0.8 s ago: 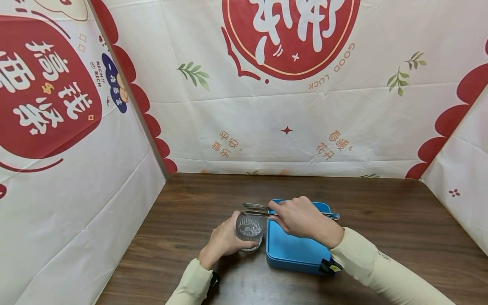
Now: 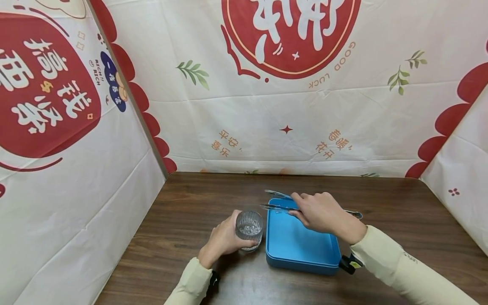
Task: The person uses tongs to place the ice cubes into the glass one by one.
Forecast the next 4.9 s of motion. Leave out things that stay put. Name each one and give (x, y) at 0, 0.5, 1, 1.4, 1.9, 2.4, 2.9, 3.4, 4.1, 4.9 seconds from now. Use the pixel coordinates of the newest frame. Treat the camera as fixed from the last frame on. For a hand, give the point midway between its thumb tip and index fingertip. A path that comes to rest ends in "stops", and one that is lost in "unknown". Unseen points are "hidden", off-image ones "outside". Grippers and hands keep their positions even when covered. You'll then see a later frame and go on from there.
metal tongs: (287, 202) (296, 205) (295, 209) stops

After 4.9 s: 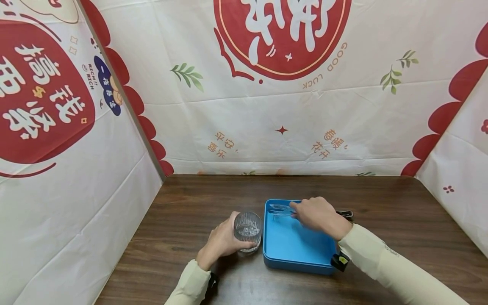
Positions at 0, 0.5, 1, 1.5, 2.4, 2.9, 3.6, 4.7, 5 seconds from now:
metal tongs: (290, 210) (294, 206) (294, 202) (290, 200) (266, 208) (263, 211) (263, 213) (291, 207) (296, 209)
clear ice cube: (274, 208) (276, 203) (276, 199) (271, 196) (248, 205) (244, 209) (246, 211) hidden hidden
right hand: (301, 214) (305, 211) (307, 209) (304, 208) (282, 214) (278, 218) (279, 218) (302, 214) (307, 214)

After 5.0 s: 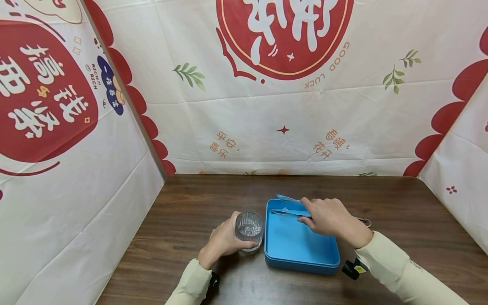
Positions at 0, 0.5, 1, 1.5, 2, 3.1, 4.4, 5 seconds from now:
metal tongs: (297, 208) (299, 211) (298, 214) (299, 216) (297, 217) (296, 218) (296, 218) (302, 204)

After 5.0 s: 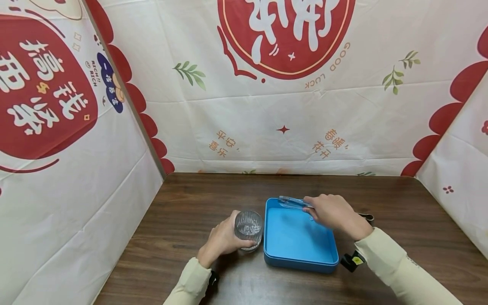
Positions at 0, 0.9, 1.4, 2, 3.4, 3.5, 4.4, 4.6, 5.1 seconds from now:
metal tongs: (301, 203) (297, 200) (288, 200) (271, 207) (267, 213) (269, 213) (290, 210) (296, 211) (309, 214)
clear ice cube: (285, 201) (281, 197) (271, 198) (254, 205) hidden hidden hidden hidden hidden
right hand: (311, 207) (309, 205) (302, 209) (285, 215) (281, 220) (282, 219) (303, 214) (307, 215) (318, 217)

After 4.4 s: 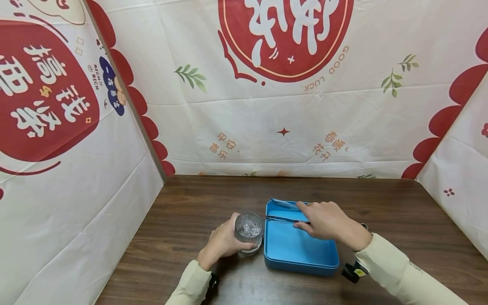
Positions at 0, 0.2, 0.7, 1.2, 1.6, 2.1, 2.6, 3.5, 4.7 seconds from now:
metal tongs: (291, 213) (296, 213) (309, 217) (319, 218) (321, 218) (321, 219) (319, 225) (315, 218) (307, 207)
clear ice cube: hidden hidden (313, 219) (313, 219) (313, 219) (313, 219) (308, 223) (300, 216) (290, 204)
right hand: (303, 216) (308, 217) (319, 220) (329, 221) (331, 221) (333, 224) (332, 231) (327, 223) (320, 213)

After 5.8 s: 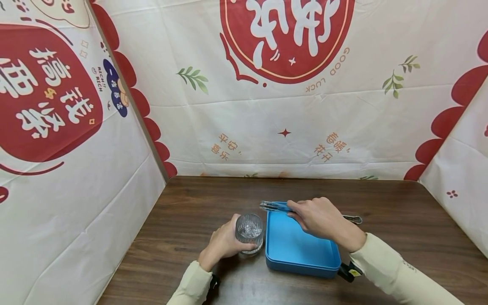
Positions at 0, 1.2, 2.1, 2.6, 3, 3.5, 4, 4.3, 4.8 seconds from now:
metal tongs: (284, 208) hidden (276, 217) (303, 209) (327, 205) (350, 206) (361, 210) (362, 214) (362, 217)

